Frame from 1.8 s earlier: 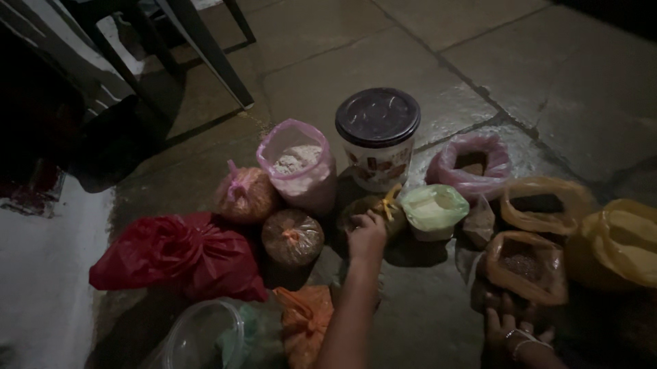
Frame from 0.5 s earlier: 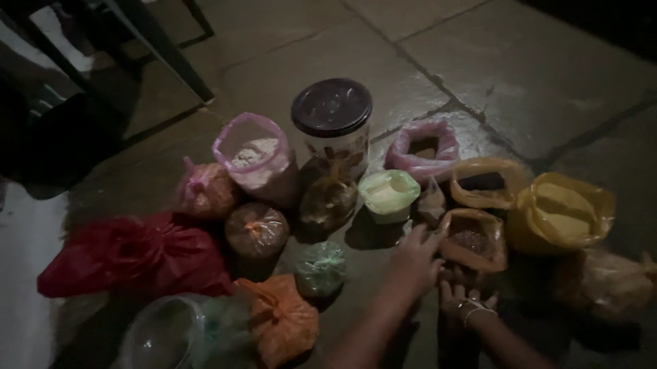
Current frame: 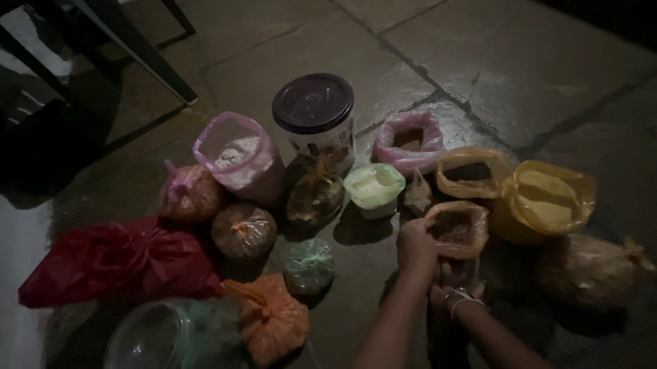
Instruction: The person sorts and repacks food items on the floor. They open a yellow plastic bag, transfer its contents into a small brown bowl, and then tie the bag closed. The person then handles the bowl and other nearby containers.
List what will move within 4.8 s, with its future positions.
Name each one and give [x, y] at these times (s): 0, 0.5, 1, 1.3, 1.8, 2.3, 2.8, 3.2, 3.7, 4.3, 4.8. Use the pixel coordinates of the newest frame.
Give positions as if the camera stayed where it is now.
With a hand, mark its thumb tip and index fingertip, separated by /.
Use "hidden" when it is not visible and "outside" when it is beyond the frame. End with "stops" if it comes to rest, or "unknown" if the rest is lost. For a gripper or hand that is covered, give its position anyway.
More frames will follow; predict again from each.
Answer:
open orange-tan plastic bag of brown grains: [456, 231] [393, 287] [394, 305] [383, 302] [394, 299] [393, 296] [386, 298] [389, 295] [395, 309] [402, 307] [402, 305]
left hand: [430, 228]/[431, 220] [388, 304]/[385, 279] [384, 335]/[379, 312] [379, 327]/[360, 303] [369, 329]/[374, 297] [378, 309]/[367, 309] [357, 301]/[366, 304] [370, 297]/[362, 293] [363, 296]/[360, 296] [371, 313]/[377, 306] [378, 296]/[379, 283]
right hand: [436, 308]/[437, 273] [434, 301]/[435, 270] [411, 295]/[429, 261] [418, 292]/[412, 271] [415, 295]/[422, 271] [417, 283]/[428, 257] [411, 297]/[398, 277] [404, 301]/[405, 261] [413, 304]/[422, 284] [432, 282]/[424, 288] [427, 288]/[426, 281]

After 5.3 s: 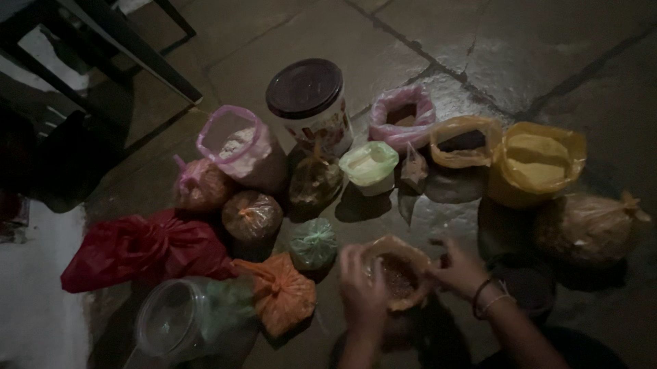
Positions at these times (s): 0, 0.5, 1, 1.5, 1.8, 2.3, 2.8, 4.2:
left hand: [377, 259]/[368, 245] [413, 292]/[406, 272] [397, 273]/[400, 262] [412, 276]/[409, 270] [403, 266]/[406, 260] [410, 285]/[407, 274] [419, 264]/[420, 257] [411, 281]/[410, 276]
right hand: [424, 269]/[433, 244] [422, 247]/[421, 242] [423, 256]/[422, 253] [426, 256]/[423, 252] [426, 251]/[423, 249] [423, 257]/[421, 252] [424, 252]/[423, 252] [425, 251]/[424, 248]

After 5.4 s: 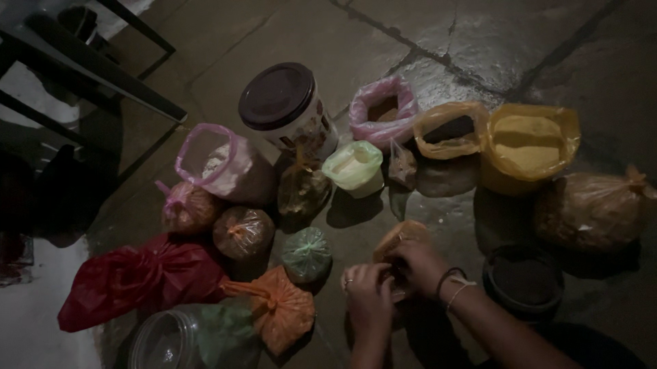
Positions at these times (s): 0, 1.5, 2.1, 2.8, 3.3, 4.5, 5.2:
open orange-tan plastic bag of brown grains: [400, 260] [428, 261] [429, 255] [423, 258] [426, 252] stops
left hand: [388, 279]/[385, 268] [399, 274]/[412, 239] [419, 253]/[398, 231] [402, 276]/[400, 286] [395, 310]/[371, 266] [392, 279]/[385, 262] [386, 273]/[378, 254]
right hand: [399, 268]/[388, 255] [417, 264]/[418, 247] [411, 258]/[414, 248] [419, 247]/[409, 235] [419, 270]/[419, 239] [416, 281]/[416, 247] [414, 272]/[418, 245]

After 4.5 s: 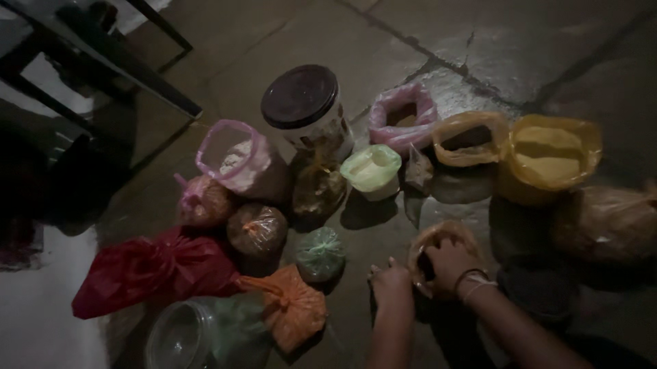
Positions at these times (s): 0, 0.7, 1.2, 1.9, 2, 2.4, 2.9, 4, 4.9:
left hand: [401, 282]/[394, 265] [395, 276]/[388, 256] [398, 285]/[389, 260] [398, 284]/[387, 258] [397, 279]/[387, 255] [397, 292]/[387, 260] [402, 300]/[386, 259] [399, 293]/[387, 259] [402, 303]/[386, 258]
right hand: [427, 285]/[427, 252] [427, 275]/[431, 249] [430, 260]/[422, 255] [429, 265]/[426, 257] [433, 261]/[425, 243] [441, 254]/[432, 248] [438, 250]/[430, 242] [425, 276]/[435, 246] [450, 254]/[436, 248]

